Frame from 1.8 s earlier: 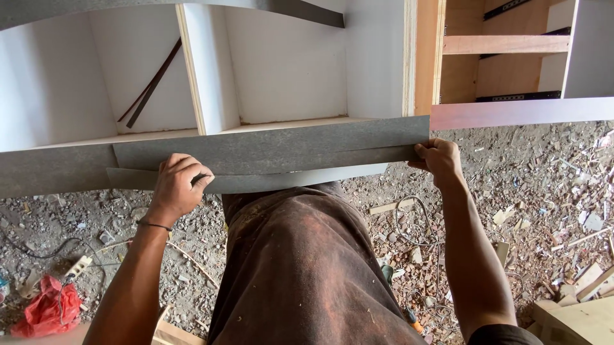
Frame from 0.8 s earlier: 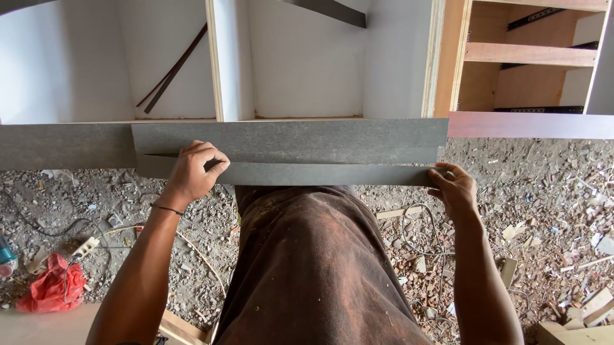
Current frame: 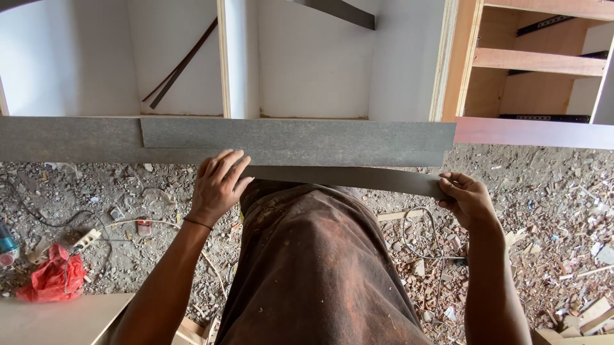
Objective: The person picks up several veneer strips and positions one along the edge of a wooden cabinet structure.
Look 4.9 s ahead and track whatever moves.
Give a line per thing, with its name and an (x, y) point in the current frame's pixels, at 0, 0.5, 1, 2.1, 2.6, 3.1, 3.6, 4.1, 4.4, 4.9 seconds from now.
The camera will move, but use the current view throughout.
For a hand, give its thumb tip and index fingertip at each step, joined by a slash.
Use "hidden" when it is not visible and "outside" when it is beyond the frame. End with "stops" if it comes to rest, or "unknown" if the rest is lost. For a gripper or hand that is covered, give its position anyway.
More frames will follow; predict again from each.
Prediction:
narrow grey veneer strip: (307, 175) (313, 189) (313, 189) (309, 194) (285, 162) (287, 160) (285, 160) (291, 161) (282, 159) (279, 160)
left hand: (251, 181)/(246, 160) (255, 172)/(252, 121) (255, 170)/(258, 121) (206, 194)/(193, 204) (198, 154)/(180, 150) (193, 153)/(163, 133) (196, 149)/(162, 127) (237, 174)/(231, 147) (234, 174)/(229, 148) (233, 177)/(229, 153)
right hand: (445, 181)/(441, 178) (456, 185)/(453, 183) (456, 185)/(452, 182) (453, 176)/(450, 174) (438, 162)/(450, 157) (432, 162)/(447, 150) (432, 162)/(443, 152) (439, 160)/(446, 153) (441, 158)/(449, 151) (443, 156)/(453, 149)

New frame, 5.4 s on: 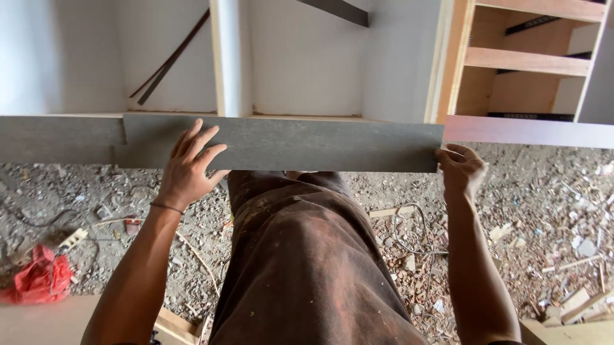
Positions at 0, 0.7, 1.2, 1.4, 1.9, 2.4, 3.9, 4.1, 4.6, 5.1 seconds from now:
right hand: (441, 153)/(449, 148) (381, 176)/(386, 136) (382, 173)/(384, 135) (381, 173)/(383, 135) (383, 175)/(383, 133) (380, 172)/(382, 134) (377, 175)/(381, 152) (379, 175)/(381, 152) (397, 173)/(400, 153) (396, 172)/(398, 153)

